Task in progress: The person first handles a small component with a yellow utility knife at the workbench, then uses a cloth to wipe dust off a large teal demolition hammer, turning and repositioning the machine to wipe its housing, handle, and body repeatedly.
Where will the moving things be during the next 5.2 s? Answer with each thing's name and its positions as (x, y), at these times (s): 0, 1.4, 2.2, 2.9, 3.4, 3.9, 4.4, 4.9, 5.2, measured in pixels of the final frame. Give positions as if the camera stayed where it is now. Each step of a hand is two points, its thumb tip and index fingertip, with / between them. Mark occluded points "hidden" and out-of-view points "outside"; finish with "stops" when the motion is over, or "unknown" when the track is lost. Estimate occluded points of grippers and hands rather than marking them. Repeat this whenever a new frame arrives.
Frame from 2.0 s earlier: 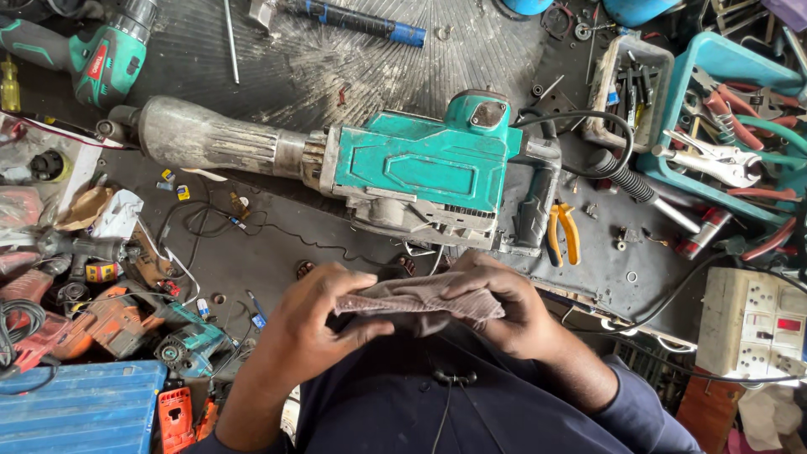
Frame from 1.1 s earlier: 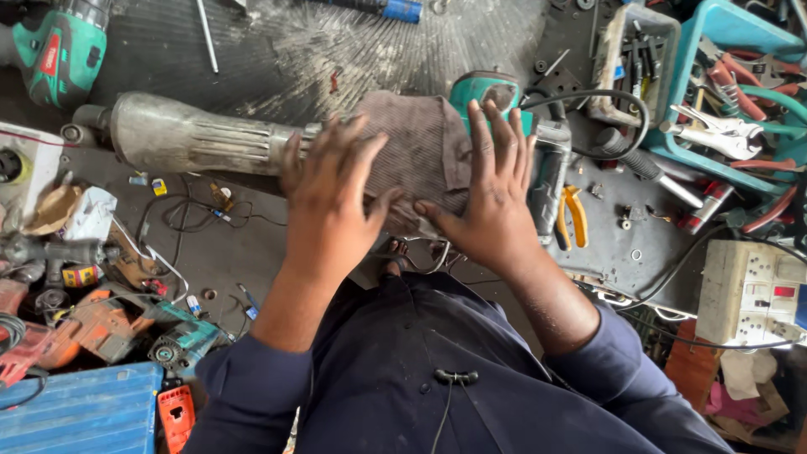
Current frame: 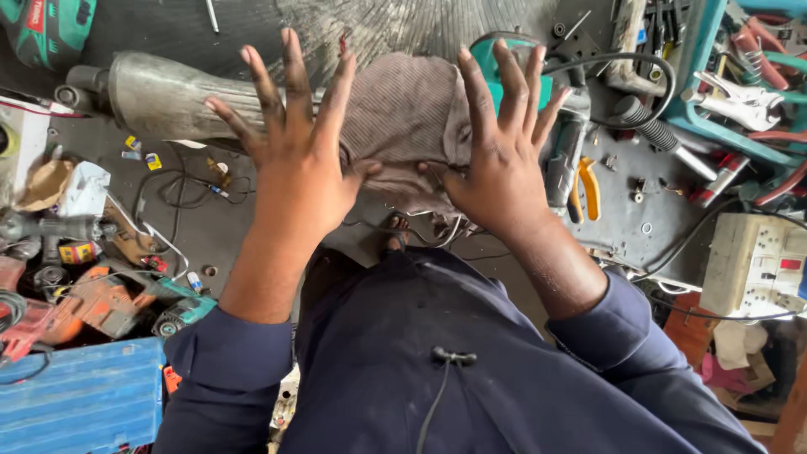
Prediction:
pinkish-grey cloth: (401, 130) (400, 119) (414, 84) (428, 116) (435, 129) (487, 157) (527, 144) (514, 135) (532, 153)
left hand: (387, 163)/(363, 63) (402, 89)/(392, 27) (426, 131)/(423, 61) (436, 117)/(418, 50) (439, 142)/(432, 77) (491, 208)/(527, 158) (548, 197)/(575, 137) (536, 201)/(529, 158) (539, 220)/(515, 175)
right hand: (431, 173)/(468, 65) (380, 152)/(413, 42) (407, 203)/(441, 73) (418, 218)/(447, 81) (435, 244)/(465, 110) (577, 201)/(570, 185) (617, 219)/(621, 182) (647, 208)/(620, 174) (710, 176)/(670, 143)

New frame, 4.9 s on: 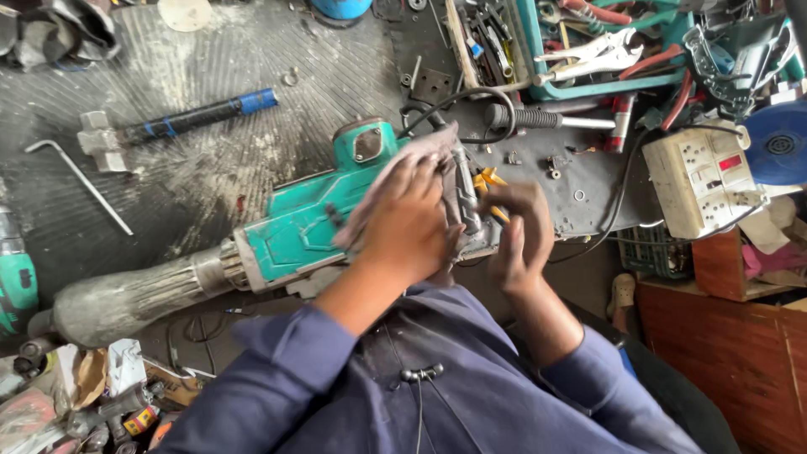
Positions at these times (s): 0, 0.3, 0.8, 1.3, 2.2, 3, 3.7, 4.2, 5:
pinkish-grey cloth: (406, 189) (424, 201) (404, 215) (370, 171) (395, 101) (402, 282) (386, 333) (398, 290) (352, 258)
left hand: (452, 235)/(430, 200) (456, 256)/(421, 225) (435, 278)/(423, 219) (387, 170)/(324, 138) (385, 69)/(369, 34) (388, 320)/(393, 297) (362, 368)/(351, 331) (339, 340)/(336, 317) (309, 299)/(298, 280)
right hand: (519, 223)/(496, 192) (567, 161)/(531, 139) (564, 220)/(545, 194) (481, 221)/(459, 190) (461, 205)/(458, 171) (450, 240)/(441, 201) (431, 338)/(426, 326) (437, 252)/(442, 247) (369, 252)/(372, 247)

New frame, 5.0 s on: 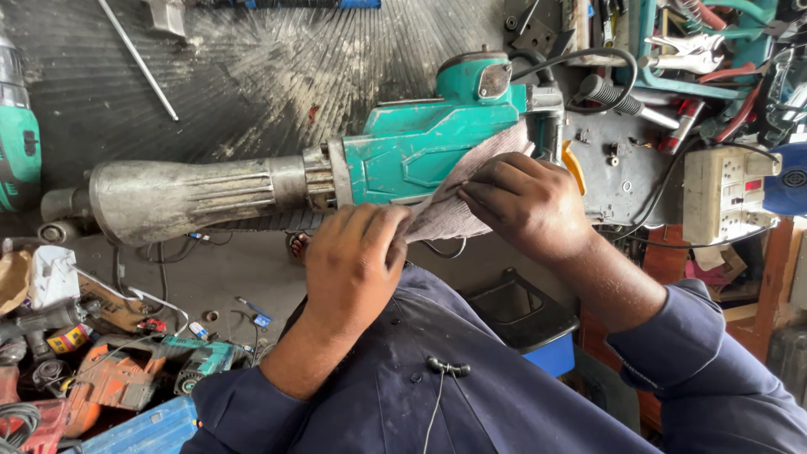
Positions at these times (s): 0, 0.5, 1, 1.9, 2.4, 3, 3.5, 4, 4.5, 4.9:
pinkish-grey cloth: (454, 199) (454, 206) (479, 213) (375, 269) (320, 137) (331, 157) (322, 165) (421, 154) (371, 142) (436, 174)
left hand: (397, 234)/(400, 211) (404, 232)/(409, 207) (415, 302)/(415, 289) (362, 274)/(347, 246) (392, 156)/(355, 123) (358, 172)/(344, 153) (358, 193)/(342, 189) (436, 201)/(440, 192) (398, 179)/(378, 123) (466, 222)/(450, 166)
right hand: (466, 197)/(472, 193) (472, 206)/(472, 194) (450, 285)/(443, 269) (458, 304)/(457, 291) (486, 191)/(508, 150) (511, 170)/(527, 125) (521, 165)/(535, 126) (528, 162)/(538, 126) (566, 142)/(551, 117) (579, 136)/(561, 114)

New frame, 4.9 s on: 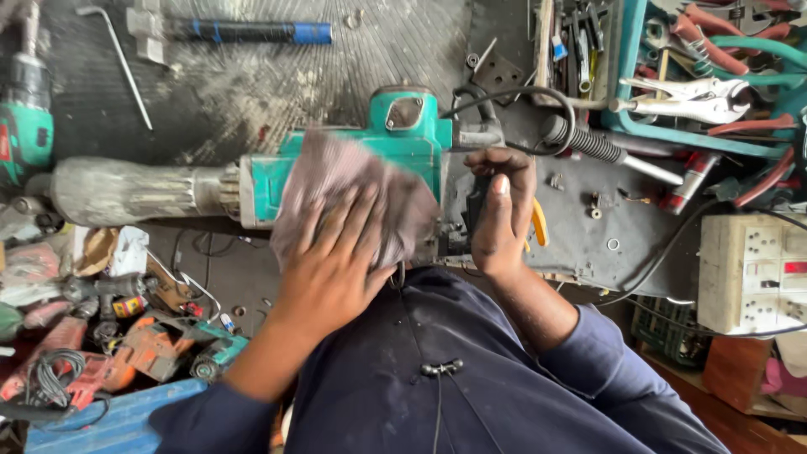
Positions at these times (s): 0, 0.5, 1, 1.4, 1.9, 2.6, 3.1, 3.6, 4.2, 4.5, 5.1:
pinkish-grey cloth: (353, 202) (411, 186) (353, 192) (369, 182) (344, 153) (301, 175) (306, 174) (321, 189) (377, 171) (337, 190) (437, 180)
left hand: (383, 254)/(368, 195) (452, 236)/(456, 180) (372, 256)/(379, 187) (409, 220)/(382, 151) (410, 204)/(381, 133) (159, 290)/(163, 271) (129, 288)/(132, 270) (126, 303)/(132, 286) (169, 304)/(177, 290) (168, 307)/(176, 293) (185, 291)/(196, 281)
right hand: (500, 179)/(491, 154) (496, 177)/(488, 156) (511, 166)/(494, 153) (495, 177)/(485, 160) (338, 252)/(344, 217) (231, 232)/(265, 144) (229, 200)/(285, 132) (284, 232)/(315, 162) (322, 199)/(388, 147) (306, 225)/(360, 164) (387, 210)/(457, 161)

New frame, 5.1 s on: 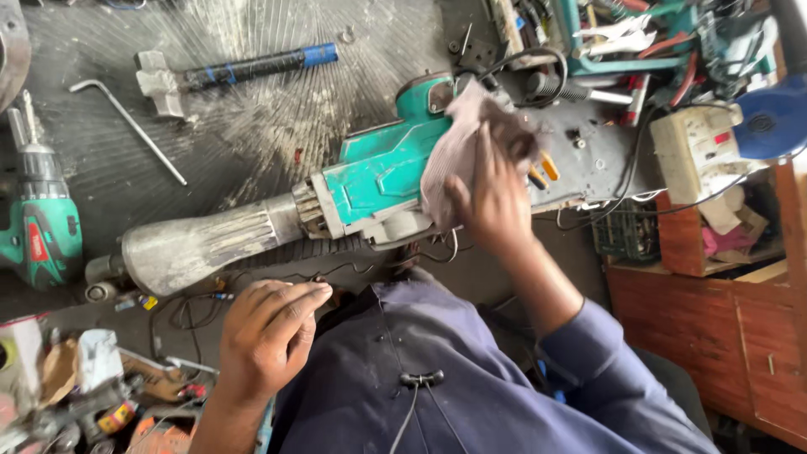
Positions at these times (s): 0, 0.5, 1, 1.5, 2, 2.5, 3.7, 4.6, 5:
pinkish-grey cloth: (473, 145) (416, 171) (406, 167) (415, 169) (393, 166) (405, 154) (506, 124) (356, 211) (359, 133)
large teal demolition hammer: (344, 195) (344, 195) (321, 201) (345, 186) (346, 186) (348, 179) (329, 178) (329, 163) (308, 134)
left hand: (308, 305)/(325, 288) (445, 246)/(461, 222) (454, 167)/(423, 135) (414, 197)/(390, 151) (381, 152)/(376, 106) (506, 122)/(488, 83) (508, 112)/(500, 76) (417, 190)/(374, 162) (392, 145)/(376, 102)
right hand: (437, 184)/(483, 125) (472, 212)/(451, 170) (499, 175)/(493, 167) (516, 187)/(505, 179) (513, 178)/(506, 167) (510, 165)/(500, 155) (509, 167)/(499, 161) (509, 149)/(500, 142) (491, 74)/(490, 71)

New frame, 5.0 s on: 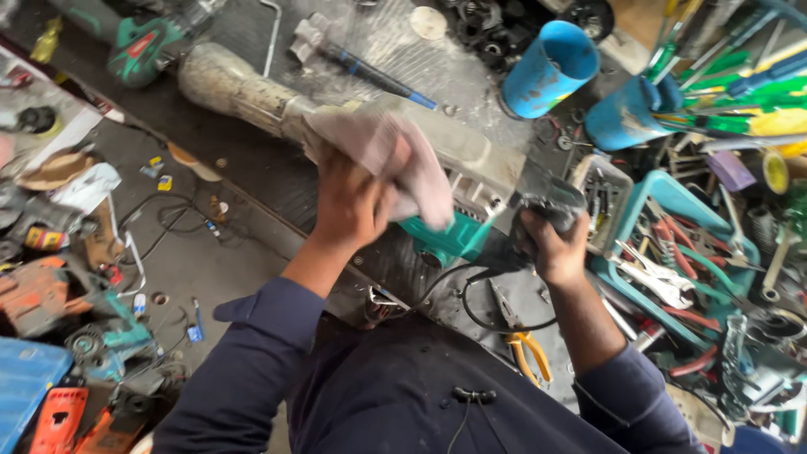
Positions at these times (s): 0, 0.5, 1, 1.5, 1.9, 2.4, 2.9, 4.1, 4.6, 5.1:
pinkish-grey cloth: (391, 158) (372, 172) (424, 198) (435, 197) (414, 183) (362, 144) (427, 195) (418, 187) (385, 195) (369, 208)
large teal demolition hammer: (366, 145) (371, 166) (377, 158) (371, 158) (371, 158) (371, 158) (371, 158) (371, 158) (372, 159) (361, 166)
left hand: (407, 188)/(420, 146) (400, 231)/(388, 195) (444, 255)/(446, 225) (460, 192)/(489, 151) (304, 103)/(307, 79) (167, 231)/(173, 220) (144, 251)/(153, 240) (431, 220)/(448, 192) (392, 235)/(417, 203) (381, 223)/(388, 208)
right hand: (526, 214)/(527, 212) (509, 232)/(507, 238) (532, 232)/(544, 221) (465, 262)/(472, 250) (403, 223)/(380, 189) (329, 157)/(324, 106) (405, 208)/(402, 159) (475, 254)/(479, 242) (456, 304)/(467, 267) (445, 326)/(466, 308)

